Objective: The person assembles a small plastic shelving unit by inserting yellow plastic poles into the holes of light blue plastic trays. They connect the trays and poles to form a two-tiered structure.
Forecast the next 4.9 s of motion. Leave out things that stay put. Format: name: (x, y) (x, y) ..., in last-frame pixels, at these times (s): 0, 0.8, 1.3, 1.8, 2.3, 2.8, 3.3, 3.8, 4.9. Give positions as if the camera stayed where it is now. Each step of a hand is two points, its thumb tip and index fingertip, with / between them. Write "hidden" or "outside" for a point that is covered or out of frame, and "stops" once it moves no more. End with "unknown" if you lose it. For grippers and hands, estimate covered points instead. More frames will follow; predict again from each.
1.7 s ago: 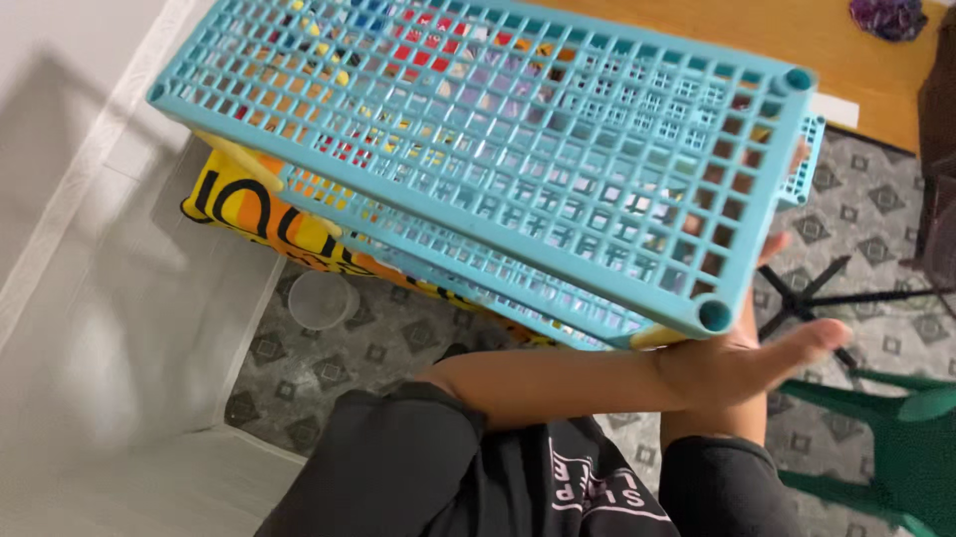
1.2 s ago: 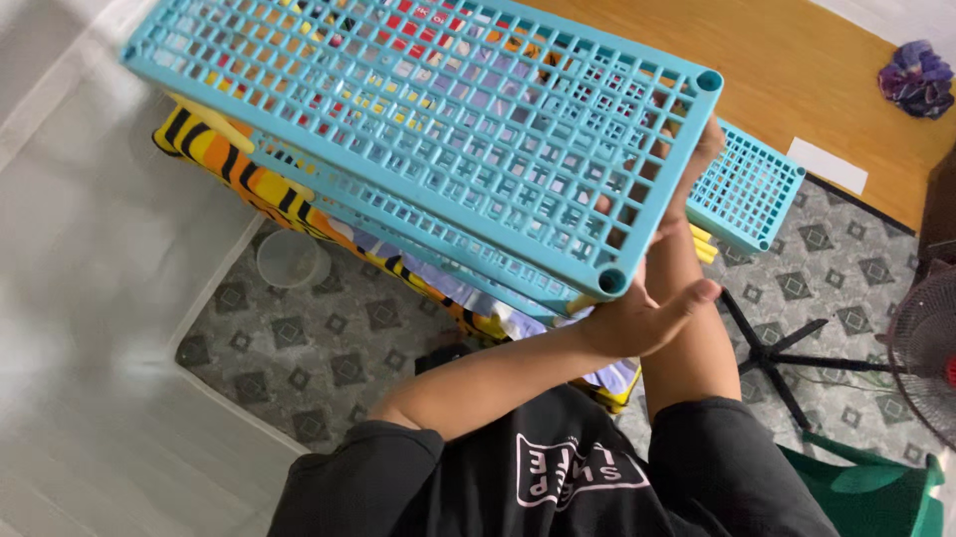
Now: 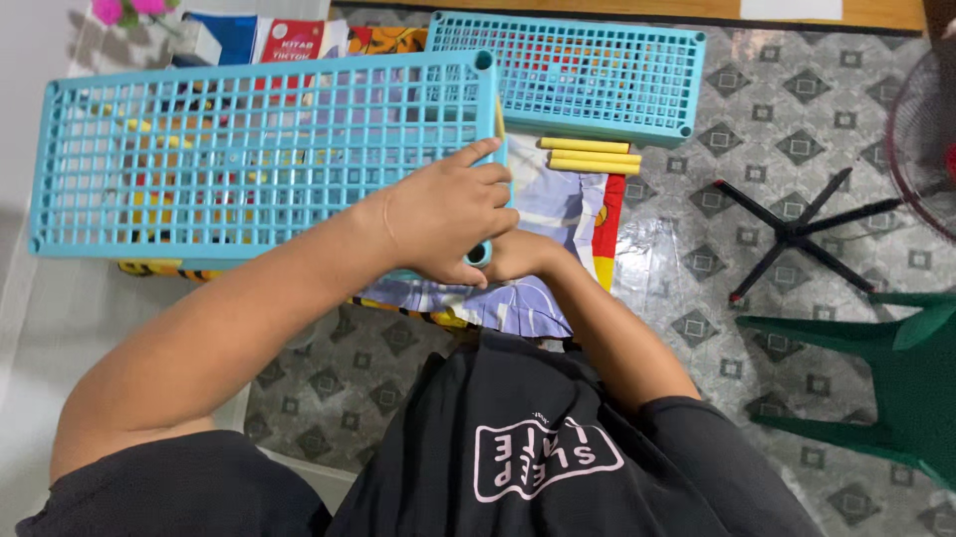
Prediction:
light blue plastic grid tray: (269, 161) (287, 164) (301, 156) (269, 175) (288, 154) (253, 166) (257, 171) (265, 170) (309, 162)
blue shelf unit with yellow poles: (321, 239) (342, 230) (358, 235) (339, 236) (346, 241) (332, 229) (326, 233) (330, 237) (342, 229)
left hand: (476, 285)/(494, 226) (477, 286)/(484, 247) (468, 291)/(490, 234) (453, 279)/(518, 242) (458, 273)/(499, 238) (445, 288)/(510, 238) (435, 263)/(495, 252) (442, 264)/(497, 247) (450, 255)/(511, 229)
right hand: (471, 288)/(444, 257) (446, 260)/(451, 253) (457, 240)/(470, 251) (454, 274)/(446, 259) (460, 232)/(469, 227) (450, 282)/(444, 255) (450, 244)/(455, 219) (461, 233)/(463, 235) (468, 242)/(469, 246)

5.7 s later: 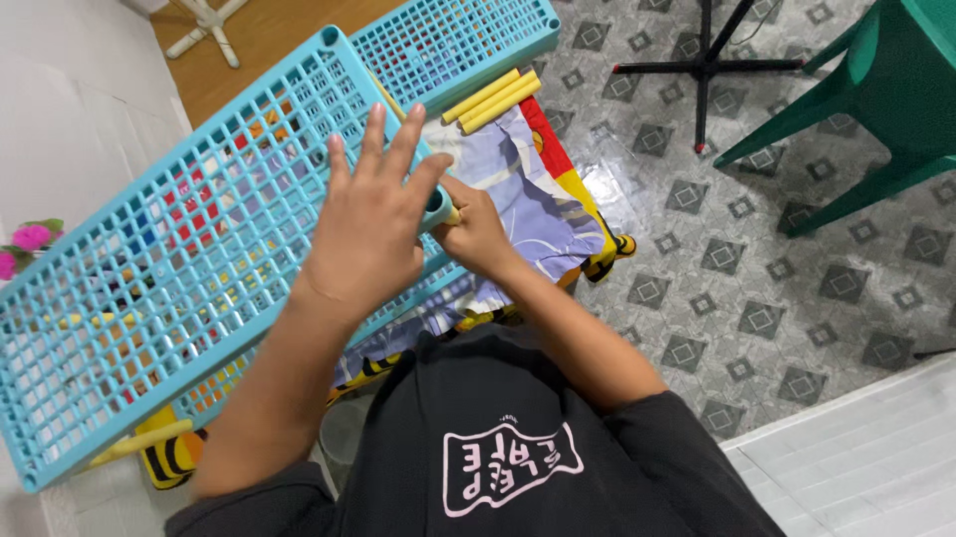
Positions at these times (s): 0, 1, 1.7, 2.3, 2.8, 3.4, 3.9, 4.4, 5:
light blue plastic grid tray: (209, 254) (223, 250) (160, 285) (160, 285) (160, 285) (75, 407) outside outside (125, 360)
blue shelf unit with yellow poles: (299, 298) (317, 301) (274, 314) (274, 314) (274, 314) (220, 407) (145, 449) (133, 387) (293, 341)
left hand: (410, 232)/(446, 160) (420, 217)/(435, 191) (455, 287)/(467, 250) (585, 343)/(597, 325) (405, 349)/(390, 330) (430, 263)/(423, 261) (397, 301)/(403, 300) (416, 511)/(389, 511) (158, 370)/(177, 375)
right hand: (425, 217)/(419, 198) (431, 225)/(431, 230) (506, 276)/(517, 228) (506, 271)/(502, 271) (573, 295)/(568, 291) (524, 310)/(516, 307) (540, 259)/(538, 254) (423, 243)/(419, 233) (303, 535)/(306, 533)

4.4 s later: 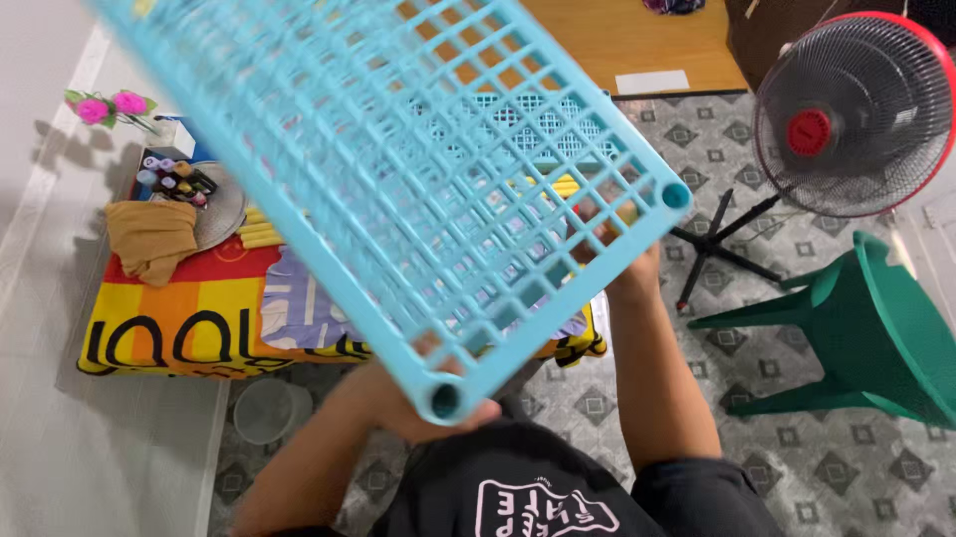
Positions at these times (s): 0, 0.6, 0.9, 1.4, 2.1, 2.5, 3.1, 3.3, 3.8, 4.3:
light blue plastic grid tray: (373, 134) (483, 167) (363, 186) (216, 180) (272, 209) (197, 191) (123, 141) (119, 143) (140, 137) (175, 126)
blue shelf unit with yellow poles: (403, 194) (517, 228) (402, 304) (285, 284) (301, 271) (240, 260) (220, 223) (218, 219) (235, 212) (256, 201)
bunch of short yellow poles: (261, 227) (261, 227) (261, 227) (261, 227) (261, 227) (261, 227) (314, 231) (327, 231) (330, 177) (378, 166)
left hand: (482, 411)/(459, 402) (314, 208)/(315, 222) (272, 186)/(273, 194) (231, 173)/(235, 177) (273, 161)/(276, 168) (248, 156)/(260, 154) (301, 254)/(297, 209) (304, 257)/(314, 211) (317, 199)/(311, 177) (369, 177)/(366, 169)
right hand: (597, 222)/(592, 216) (405, 380)/(411, 378) (204, 363)/(211, 339) (89, 328)/(96, 295) (198, 304)/(212, 303) (192, 298)/(196, 297) (221, 300)/(227, 295) (225, 306)/(227, 297) (234, 311)/(231, 297) (222, 310)/(225, 298)

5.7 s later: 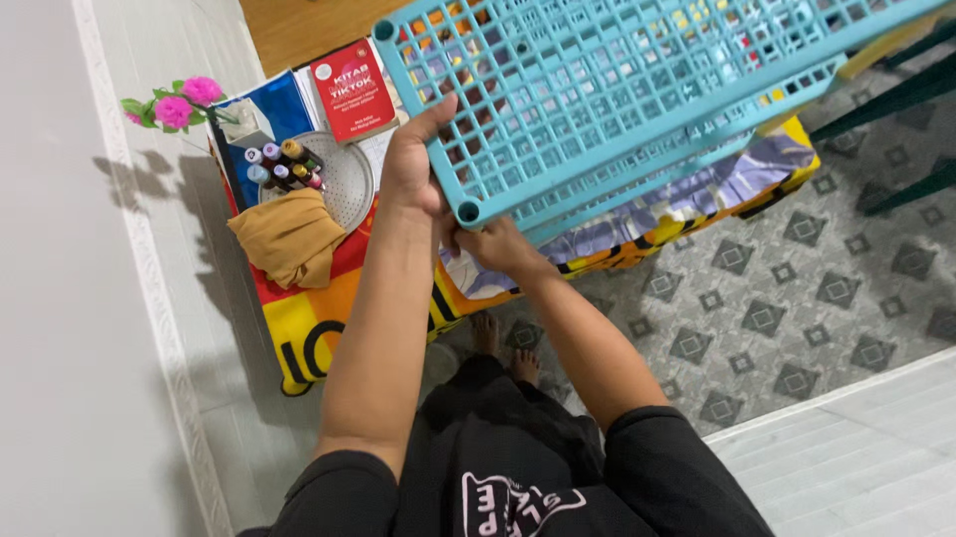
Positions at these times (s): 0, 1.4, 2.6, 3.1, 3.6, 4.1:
light blue plastic grid tray: (657, 52) hidden hidden hidden (605, 130) (595, 72)
blue shelf unit with yellow poles: (627, 157) (475, 213) hidden (548, 205) (579, 180) (595, 178)
right hand: (458, 240)/(454, 245) (463, 200)/(462, 210) unknown

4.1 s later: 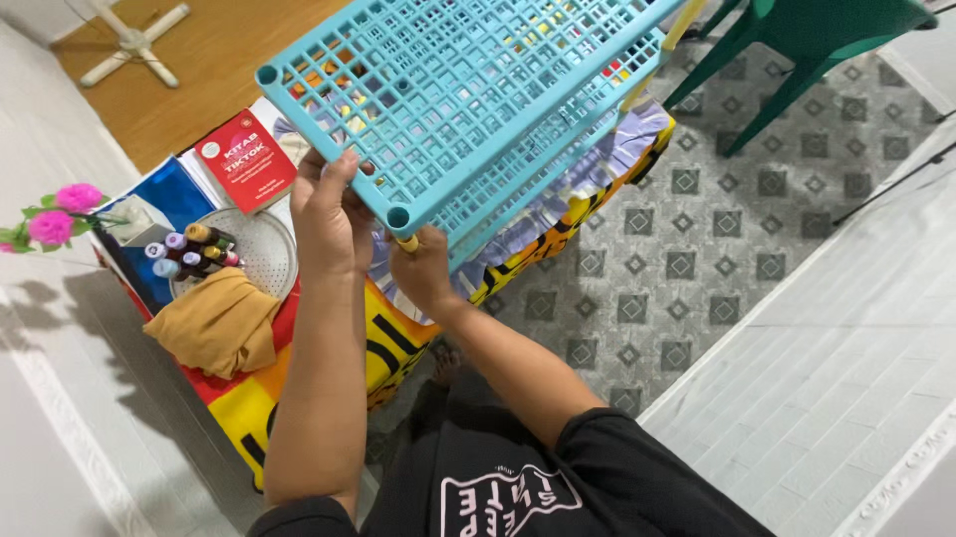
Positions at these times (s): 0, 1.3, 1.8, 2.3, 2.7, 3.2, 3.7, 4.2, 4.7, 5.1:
light blue plastic grid tray: (485, 67) outside (600, 20) (599, 16) (605, 16) (625, 29) (625, 23) (613, 18) outside (567, 6)
blue shelf unit with yellow poles: (515, 172) (554, 164) (551, 157) (542, 163) (532, 174) (547, 173) (541, 169) (541, 169) (535, 129) (548, 93)
left hand: (348, 152)/(338, 132) (721, 54)/(691, 36) (688, 10)/(674, 0) (698, 1)/outside (712, 1)/outside outside (708, 16)/(675, 1) (699, 20)/(663, 6) outside outside
right hand: (396, 232)/(389, 232) (702, 53)/(712, 11) (687, 10)/(674, 9) (672, 34)/(663, 22) (665, 29)/(656, 38) (684, 28)/(674, 35) outside outside outside outside

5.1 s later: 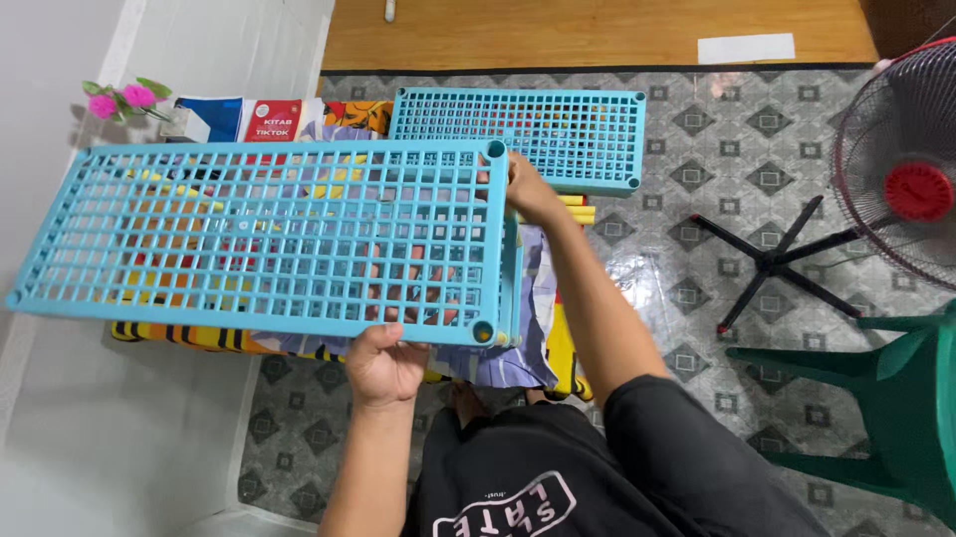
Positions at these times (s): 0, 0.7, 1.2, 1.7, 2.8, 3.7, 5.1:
light blue plastic grid tray: (269, 236) (186, 215) (127, 177) (506, 81) (521, 146) stops
blue shelf unit with yellow poles: (344, 268) (360, 264) (346, 282) (346, 282) (361, 263) (358, 264) (379, 293)
left hand: (394, 329)/(388, 257) (346, 302)/(320, 217) (319, 290)/(279, 207) (537, 150)/(543, 108) (456, 258)/(435, 215) (443, 253)/(429, 217) (505, 382)/(541, 330)
right hand: (480, 187)/(477, 173) (480, 163)/(467, 160) (513, 190)/(519, 149) (659, 86)/(618, 56) (654, 150)/(656, 134) (617, 327)/(616, 318) (516, 498)/(523, 498)

